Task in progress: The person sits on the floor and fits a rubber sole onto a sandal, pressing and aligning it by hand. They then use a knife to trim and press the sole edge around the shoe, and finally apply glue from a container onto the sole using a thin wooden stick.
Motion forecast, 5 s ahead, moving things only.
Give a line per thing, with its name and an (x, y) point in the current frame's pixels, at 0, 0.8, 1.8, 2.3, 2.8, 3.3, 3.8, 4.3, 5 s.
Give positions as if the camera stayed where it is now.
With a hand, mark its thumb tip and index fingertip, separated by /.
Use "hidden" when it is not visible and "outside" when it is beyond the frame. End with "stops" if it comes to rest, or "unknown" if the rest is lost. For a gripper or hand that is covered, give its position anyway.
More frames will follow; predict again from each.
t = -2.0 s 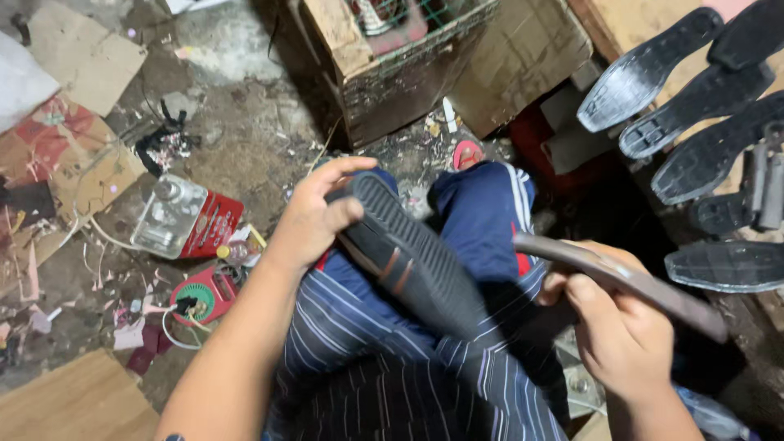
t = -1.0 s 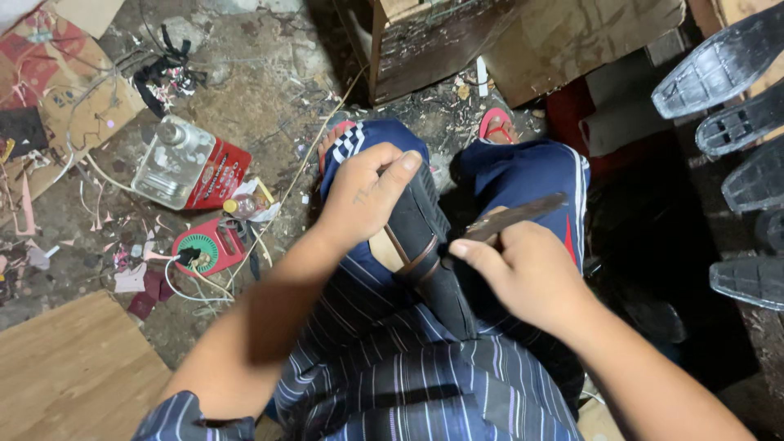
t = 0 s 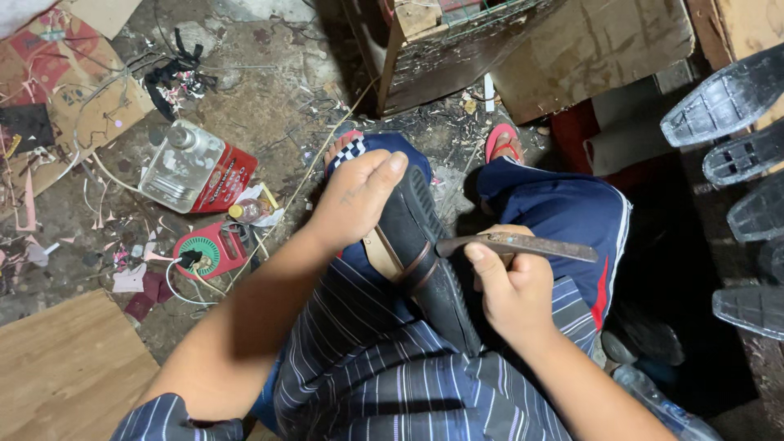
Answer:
black shoe with brown strap on a wooden last: (423, 257) (435, 260) (452, 266) (490, 296) (545, 287) (477, 192) (446, 155) stops
cobbler's hammer with long curved metal head and wooden handle: (512, 249) (538, 223) (544, 185) (620, 330) (654, 344) (570, 290) (522, 260) (521, 241) (522, 210)
left hand: (398, 159)/(391, 193) (428, 161)/(406, 189) (451, 173)/(442, 187) (522, 349)/(504, 260) (551, 319)/(546, 235) (462, 221)/(449, 175) (442, 211)/(402, 139) (437, 208)/(402, 135) (439, 223)/(391, 137)
right hand: (474, 255)/(482, 250) (493, 229)/(500, 229) (499, 211)/(512, 212) (540, 306)/(573, 309) (581, 337)/(607, 339) (509, 291)/(528, 296) (469, 262)/(495, 274) (466, 246)/(494, 253) (470, 213)/(494, 231)

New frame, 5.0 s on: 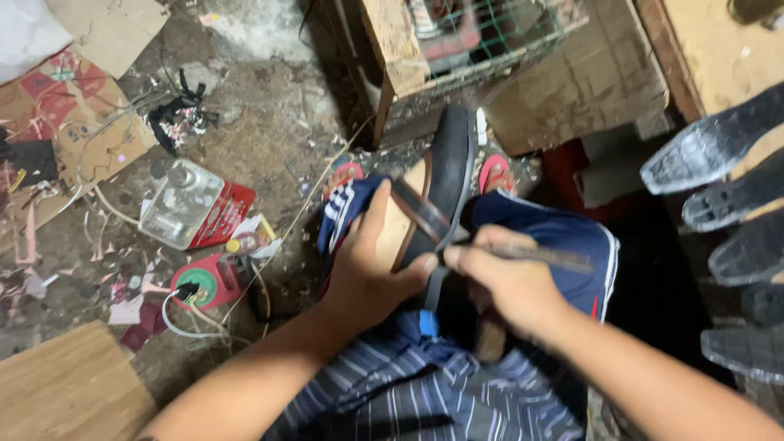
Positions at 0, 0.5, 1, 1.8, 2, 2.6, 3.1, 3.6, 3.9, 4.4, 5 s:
black shoe with brown strap on a wooden last: (432, 206) (416, 224) (398, 287) (406, 285) (406, 280) (410, 295) (404, 289) (406, 294) stops
cobbler's hammer with long curved metal head and wooden handle: (508, 256) (470, 312) (490, 336) (478, 272) (484, 273) (489, 242) (499, 310) (495, 219) (490, 216) (502, 308) (478, 215)
left hand: (428, 269)/(382, 186) (395, 262)/(372, 212) (362, 188)/(399, 207) (391, 186)/(407, 208) (384, 179)/(413, 204) (410, 193)/(419, 212) (395, 185)/(406, 198) (408, 187)/(413, 207) (409, 193)/(410, 215) (400, 194)/(420, 210) (399, 199)/(420, 214)
right hand: (459, 258)/(482, 276) (435, 322)/(472, 293) (454, 339)/(468, 331) (420, 304)/(440, 297) (437, 303)/(459, 286) (450, 257)/(475, 256) (451, 326)/(474, 323) (444, 242)/(462, 241) (438, 233)/(458, 234) (456, 311)/(479, 310) (441, 215)/(453, 223)

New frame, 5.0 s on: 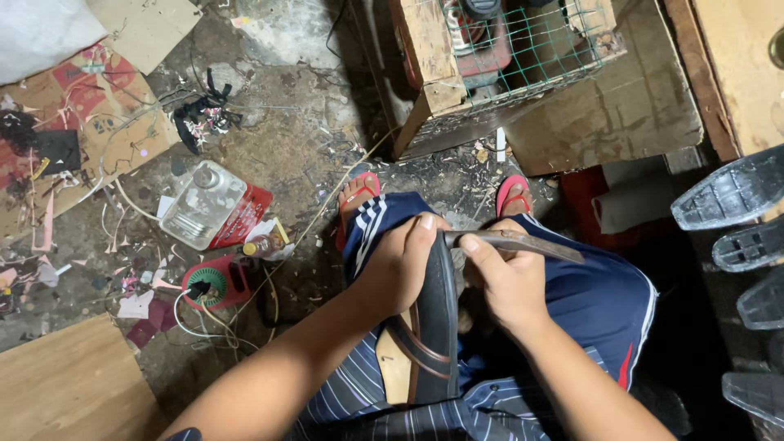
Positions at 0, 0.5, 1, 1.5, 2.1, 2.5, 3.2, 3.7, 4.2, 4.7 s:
black shoe with brown strap on a wooden last: (426, 318) (436, 335) (464, 318) (436, 354) (400, 244) (420, 238) (409, 246) (410, 236) (429, 240) (405, 223)
cobbler's hammer with long curved metal head and wooden handle: (505, 243) (536, 251) (595, 414) (549, 380) (505, 333) (521, 343) (490, 336) (490, 358) (519, 303) (513, 331)
left hand: (426, 221)/(445, 235) (481, 321)/(452, 255) (484, 358)/(504, 294) (448, 370)/(405, 264) (405, 253)/(436, 251) (437, 260)/(438, 238) (401, 277)/(432, 264) (418, 271)/(434, 258) (431, 276)/(436, 247) (416, 250)/(441, 241)
right hand: (468, 240)/(479, 248) (495, 270)/(508, 268) (509, 384)/(552, 394) (480, 383)/(520, 380) (455, 345)/(472, 343) (467, 352)/(500, 353) (432, 339)/(458, 339) (439, 349)/(470, 360) (462, 307)/(483, 314) (460, 328)/(485, 328)

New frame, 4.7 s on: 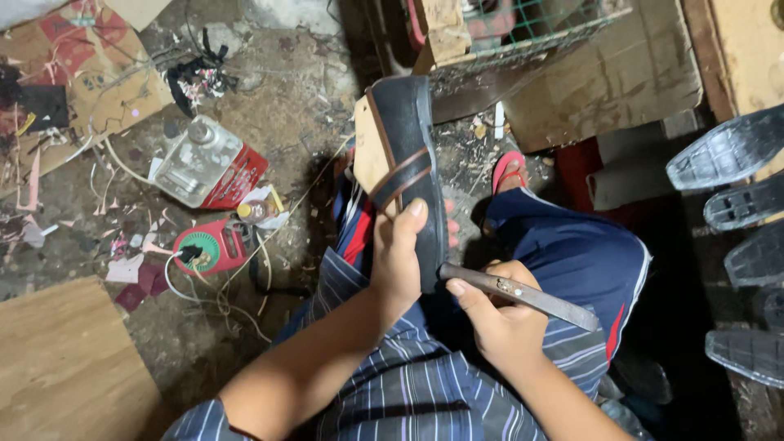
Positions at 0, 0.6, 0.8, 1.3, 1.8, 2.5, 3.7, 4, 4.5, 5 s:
black shoe with brown strap on a wooden last: (405, 179) (415, 186) (413, 186) (420, 179) (501, 233) (500, 232) (495, 219) (499, 221) (504, 223) (506, 226)
cobbler's hammer with long curved metal head and wooden handle: (510, 289) (524, 203) (516, 177) (508, 240) (615, 239) (701, 350) outside (695, 296) (555, 251) (569, 238)
left hand: (416, 205)/(441, 200) (428, 218)/(439, 196) (427, 216)/(446, 211) (440, 242)/(446, 214) (464, 232)/(466, 169) (471, 263)/(499, 208) (461, 250)/(487, 201) (463, 251)/(491, 202) (461, 242)/(457, 187) (463, 243)/(458, 194)
right hand: (457, 286)/(482, 286) (463, 216)/(485, 225) (458, 194)/(474, 200) (493, 230)/(473, 234) (572, 245)/(580, 235) (641, 297)/(651, 299) (721, 389)/(734, 380) (609, 343)/(606, 334) (545, 320)/(556, 314) (540, 312)/(546, 315)

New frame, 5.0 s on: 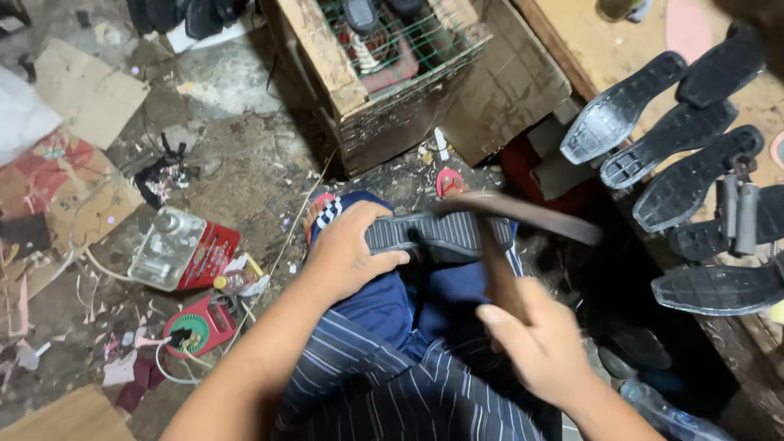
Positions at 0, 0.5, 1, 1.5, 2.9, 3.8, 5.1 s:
black shoe with brown strap on a wooden last: (435, 236) (430, 240) (434, 238) (430, 239) (405, 296) stops
cobbler's hammer with long curved metal head and wooden handle: (492, 233) (478, 234) (666, 321) (547, 271) (550, 283) (460, 247) (459, 203)
left hand: (401, 261)/(386, 220) (399, 265)/(386, 220) (402, 264)/(388, 221) (393, 266)/(382, 220) (388, 243)/(389, 219) (397, 251)/(394, 228) (384, 223)/(399, 220)
right hand: (484, 305)/(496, 308) (502, 317)/(507, 282) (511, 306)/(523, 282) (474, 308)/(477, 279) (516, 289)/(511, 281) (431, 281)/(451, 271) (420, 235)/(431, 234)

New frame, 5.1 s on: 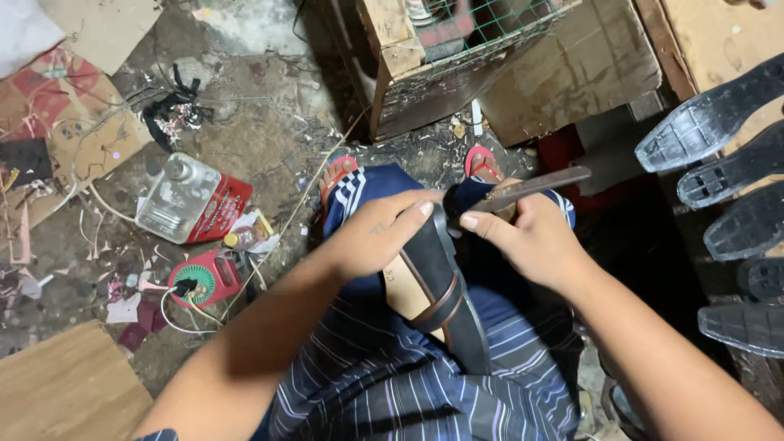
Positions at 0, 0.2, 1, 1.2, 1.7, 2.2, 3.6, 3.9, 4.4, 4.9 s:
black shoe with brown strap on a wooden last: (437, 288) (435, 294) (421, 285) (428, 288) (433, 292) (433, 291) (431, 294) (445, 269) (467, 293) (455, 291)
cobbler's hammer with long curved metal head and wooden handle: (511, 196) (516, 254) (504, 291) (496, 296) (511, 257) (503, 258) (523, 262) (603, 335) (559, 390) (590, 383)
left hand: (422, 206)/(437, 204) (440, 204)/(443, 214) (441, 219)/(433, 217) (442, 214)/(435, 219) (439, 206)/(440, 218) (439, 207)/(437, 223) (437, 274)/(433, 227) (468, 307)/(458, 226) (473, 310)/(489, 252) (475, 337)/(497, 289)
right hand: (461, 226)/(472, 225) (467, 265)/(493, 255) (477, 282)/(475, 261) (465, 269)/(469, 250) (453, 263)/(487, 253) (452, 265)/(480, 242) (463, 263)/(499, 268) (517, 308)/(567, 305) (521, 347)/(552, 345) (519, 335)/(576, 345)

